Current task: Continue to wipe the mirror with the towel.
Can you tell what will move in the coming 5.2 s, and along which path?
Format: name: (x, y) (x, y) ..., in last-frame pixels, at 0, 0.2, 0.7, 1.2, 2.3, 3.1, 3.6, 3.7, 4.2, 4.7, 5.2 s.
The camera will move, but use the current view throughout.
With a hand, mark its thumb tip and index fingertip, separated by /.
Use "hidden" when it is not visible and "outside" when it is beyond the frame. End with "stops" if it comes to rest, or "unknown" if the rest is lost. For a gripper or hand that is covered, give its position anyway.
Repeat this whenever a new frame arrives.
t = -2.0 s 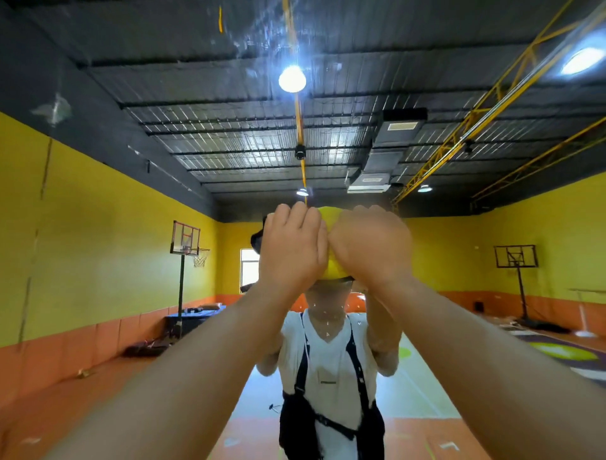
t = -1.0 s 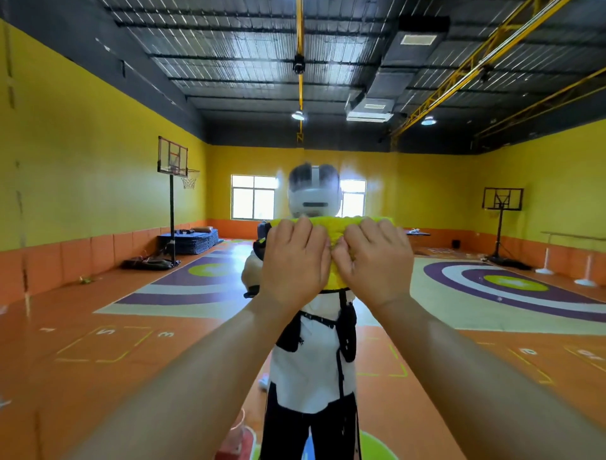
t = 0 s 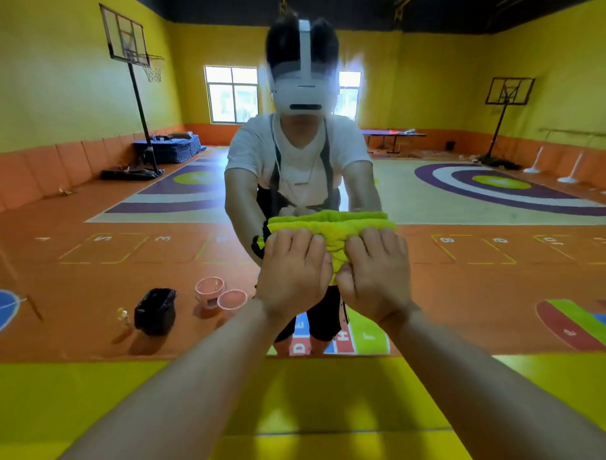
yellow towel with black trim: (334, 248) (330, 285) (327, 343) (314, 418) (323, 438) (361, 418) (386, 306) (397, 271) outside outside outside
left hand: (323, 247)/(312, 247) (314, 300)/(315, 281) (309, 343)/(311, 342) (298, 436)/(304, 428) (307, 442)/(312, 437) (345, 423)/(349, 421) (362, 310)/(367, 311) (373, 276)/(377, 277) (410, 8)/outside outside outside
right hand: (347, 260)/(356, 256) (350, 301)/(353, 291) (343, 341)/(341, 343) (326, 424)/(324, 424) (335, 438)/(334, 441) (371, 424)/(369, 425) (403, 316)/(404, 318) (413, 287)/(415, 285) (505, 37)/outside outside outside

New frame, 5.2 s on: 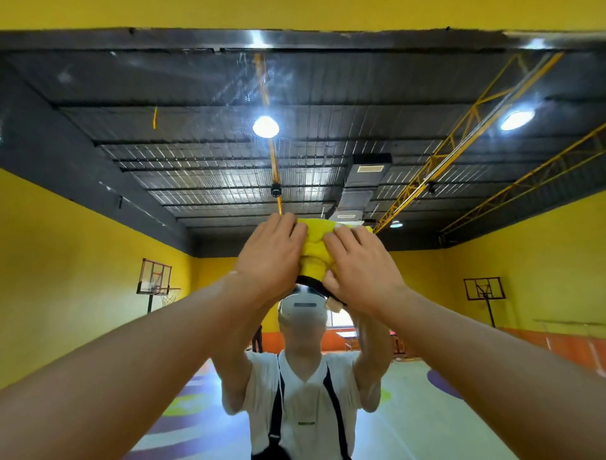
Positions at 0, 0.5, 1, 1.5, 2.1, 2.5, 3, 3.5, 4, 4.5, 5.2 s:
yellow towel with black trim: (315, 250) (366, 238) (380, 310) (395, 400) outside outside outside outside outside outside outside
left hand: (291, 260)/(296, 237) (341, 256)/(345, 234) (357, 331)/(362, 309) (365, 421)/(375, 396) outside outside outside outside outside outside outside
right hand: (332, 272)/(334, 242) (388, 244)/(378, 232) (406, 327)/(395, 304) (427, 426)/(409, 395) outside outside outside outside outside outside outside

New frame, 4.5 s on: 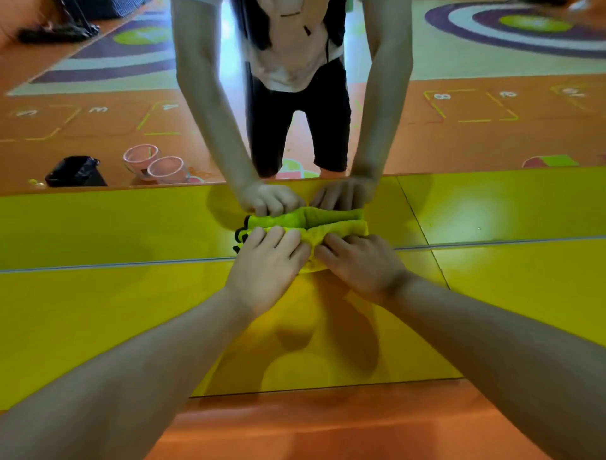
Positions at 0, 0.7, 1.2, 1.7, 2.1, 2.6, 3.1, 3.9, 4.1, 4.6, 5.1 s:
yellow towel with black trim: (311, 244) outside hidden hidden hidden hidden hidden hidden hidden hidden outside
left hand: (290, 249)/(293, 250) outside unknown
right hand: (332, 254)/(328, 254) outside unknown

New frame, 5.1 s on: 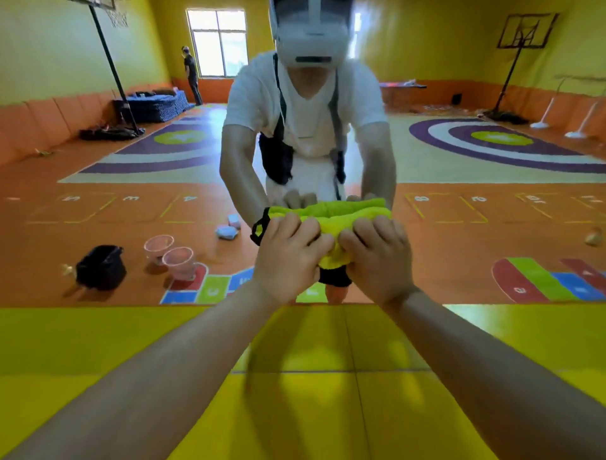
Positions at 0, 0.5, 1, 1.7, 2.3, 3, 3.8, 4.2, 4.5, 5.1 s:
yellow towel with black trim: (334, 236) (321, 343) (317, 375) (338, 374) (364, 359) (431, 130) hidden hidden hidden hidden
left hand: (308, 250)/(320, 241) (298, 349)/(310, 347) (299, 392)/(305, 382) (326, 376)/(330, 375) (358, 365)/(356, 364) (413, 135)/(411, 150) unknown
right hand: (351, 240)/(349, 240) (336, 347)/(331, 346) (336, 392)/(329, 383) (345, 378)/(346, 378) (370, 367)/(370, 368) (447, 143)/(446, 154) unknown

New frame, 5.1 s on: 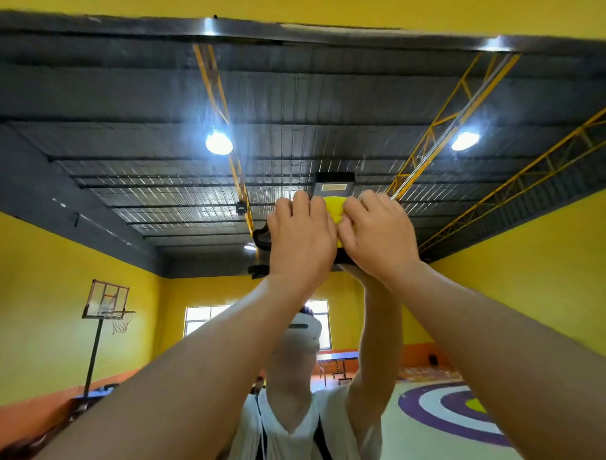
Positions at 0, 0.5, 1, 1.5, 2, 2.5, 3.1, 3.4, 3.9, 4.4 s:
yellow towel with black trim: (334, 220) (354, 320) outside outside outside hidden hidden hidden hidden outside
left hand: (320, 212)/(312, 216) (341, 322)/(329, 325) outside outside outside unknown
right hand: (347, 211)/(354, 215) (373, 311)/(379, 312) outside outside outside unknown

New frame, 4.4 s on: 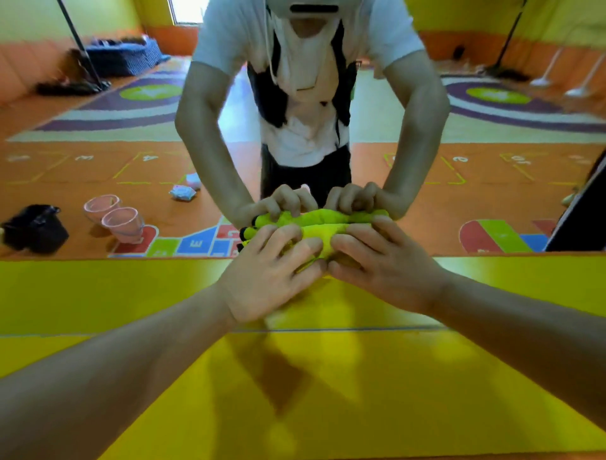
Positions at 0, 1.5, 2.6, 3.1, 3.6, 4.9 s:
yellow towel with black trim: (322, 241) hidden hidden hidden hidden (404, 309)

